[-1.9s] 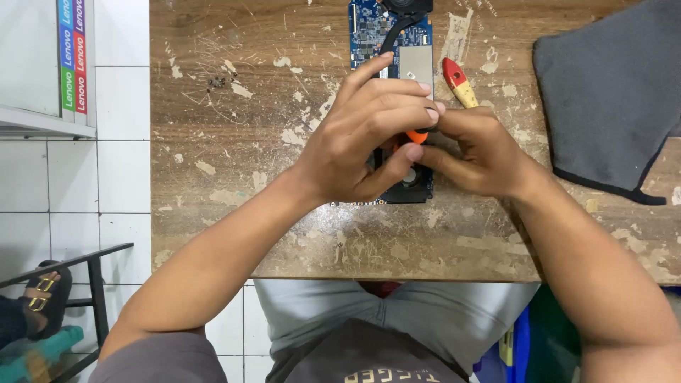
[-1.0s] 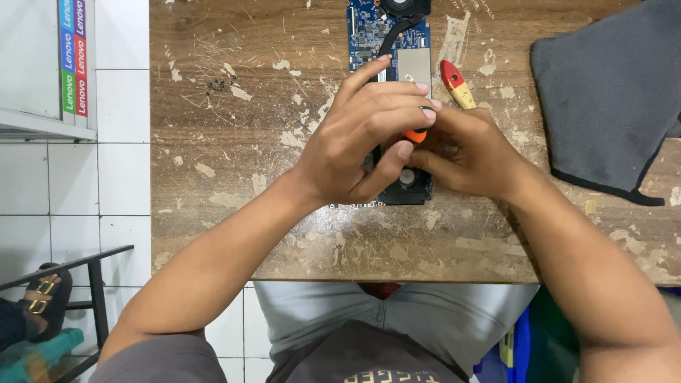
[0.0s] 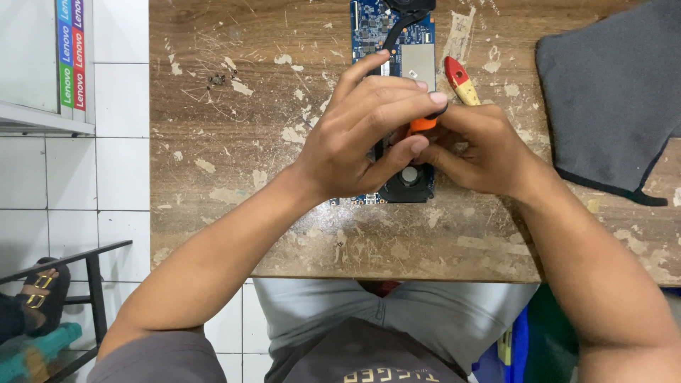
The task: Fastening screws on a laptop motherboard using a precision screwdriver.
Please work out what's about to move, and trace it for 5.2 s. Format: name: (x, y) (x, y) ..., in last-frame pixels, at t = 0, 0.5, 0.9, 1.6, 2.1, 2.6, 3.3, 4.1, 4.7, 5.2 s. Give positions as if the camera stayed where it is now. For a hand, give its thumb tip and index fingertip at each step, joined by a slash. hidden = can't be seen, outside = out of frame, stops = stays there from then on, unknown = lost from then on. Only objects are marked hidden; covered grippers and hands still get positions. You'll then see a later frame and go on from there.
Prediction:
orange and black precision screwdriver: (424, 124) (459, 94) (472, 86) (471, 82) (471, 82) (463, 89) (445, 108) (427, 118) (413, 132) (413, 135)
left hand: (421, 139)/(436, 105) (388, 119)/(387, 127) (406, 148)/(403, 150) (389, 133)/(385, 135) (322, 103)/(332, 103) (307, 107)/(320, 120) (324, 89)/(340, 88) (419, 126)/(435, 96) (408, 134)/(421, 118) (424, 137)/(424, 120)
right hand: (414, 144)/(416, 132) (431, 123)/(441, 95) (440, 112)/(454, 89) (439, 108)/(454, 85) (441, 108)/(453, 86) (432, 113)/(445, 93) (419, 139)/(436, 106) (416, 143)/(423, 108) (413, 154)/(402, 142) (402, 158)/(401, 137)

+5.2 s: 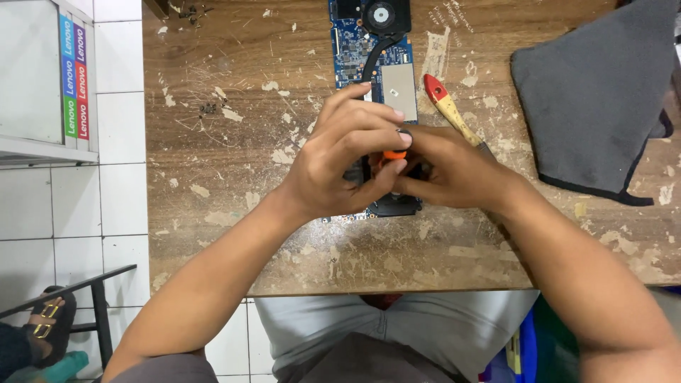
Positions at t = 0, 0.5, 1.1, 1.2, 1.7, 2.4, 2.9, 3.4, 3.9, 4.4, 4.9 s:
left hand: (403, 158)/(401, 143) (412, 168)/(395, 145) (398, 161)/(411, 144) (405, 162)/(411, 147) (412, 165)/(404, 143) (397, 157)/(413, 135) (396, 154)/(411, 134) (398, 150)/(407, 131) (408, 158)/(405, 131) (409, 160)/(405, 138) (410, 161)/(400, 137)
right hand: (388, 176)/(385, 156) (385, 170)/(381, 162) (395, 175)/(378, 168) (392, 180)/(382, 174) (384, 179)/(375, 165) (396, 172)/(390, 171) (393, 181)/(392, 176) (389, 179)/(387, 170) (388, 179)/(400, 171) (384, 172)/(388, 168) (384, 173)/(383, 164)

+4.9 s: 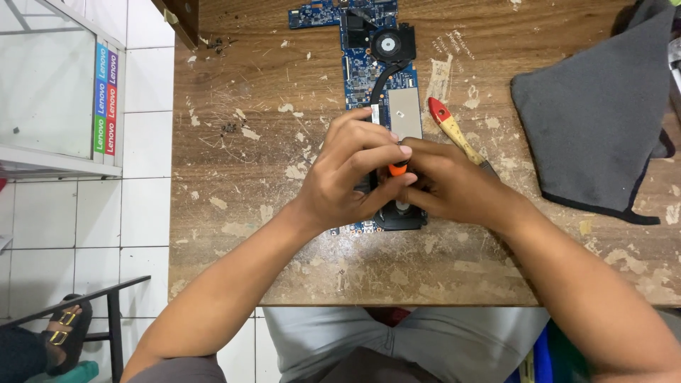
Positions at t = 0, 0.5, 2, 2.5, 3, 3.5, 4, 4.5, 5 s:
left hand: (412, 176)/(402, 155) (412, 178)/(398, 156) (412, 183)/(393, 157) (405, 178)/(404, 156) (398, 182)/(402, 167) (394, 176)/(400, 167) (403, 178)/(396, 169) (405, 178)/(394, 164) (411, 181)/(396, 162)
right hand: (389, 188)/(389, 180) (392, 186)/(392, 177) (397, 185)/(397, 172) (401, 186)/(393, 172) (396, 188)/(379, 169) (401, 190)/(393, 179) (397, 197)/(396, 179) (393, 181)/(388, 164) (394, 184)/(395, 172)

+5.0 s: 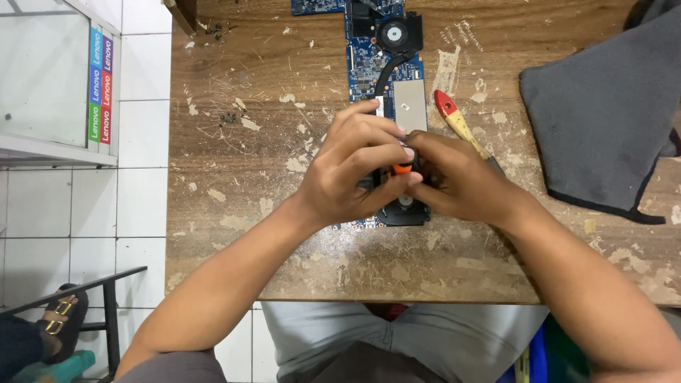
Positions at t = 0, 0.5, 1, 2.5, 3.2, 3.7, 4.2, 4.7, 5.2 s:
orange and black precision screwdriver: (401, 168) (402, 165) (403, 166) (401, 173) (463, 118) (486, 111) (448, 149) (443, 157) (440, 165)
left hand: (419, 176)/(404, 156) (411, 175)/(407, 154) (403, 169)/(410, 157) (426, 190)/(402, 157) (419, 173)/(401, 175) (418, 182)/(406, 178) (410, 189)/(409, 180) (410, 186)/(405, 183) (417, 191)/(433, 137)
right hand: (399, 179)/(400, 166) (407, 179)/(395, 165) (402, 188)/(396, 168) (401, 183)/(395, 171) (435, 141)/(450, 112) (451, 131)/(470, 111) (426, 181)/(432, 165) (424, 184)/(431, 168) (436, 192)/(417, 179)

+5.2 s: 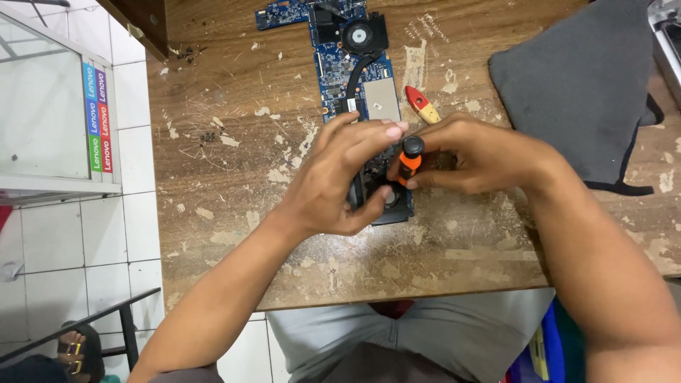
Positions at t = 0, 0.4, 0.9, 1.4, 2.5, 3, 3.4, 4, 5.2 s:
left hand: (389, 190)/(394, 136) (403, 181)/(400, 142) (432, 186)/(422, 142) (430, 168)/(416, 141) (423, 177)/(417, 152) (423, 183)/(420, 161) (422, 183)/(425, 158) (421, 181)/(411, 156) (420, 176)/(411, 152)
right hand: (408, 189)/(390, 178) (410, 184)/(387, 183) (414, 177)/(406, 168) (406, 190)/(412, 176) (409, 189)/(405, 178) (403, 201)/(385, 183) (410, 198)/(396, 182) (401, 201)/(399, 180) (399, 185)/(404, 171)

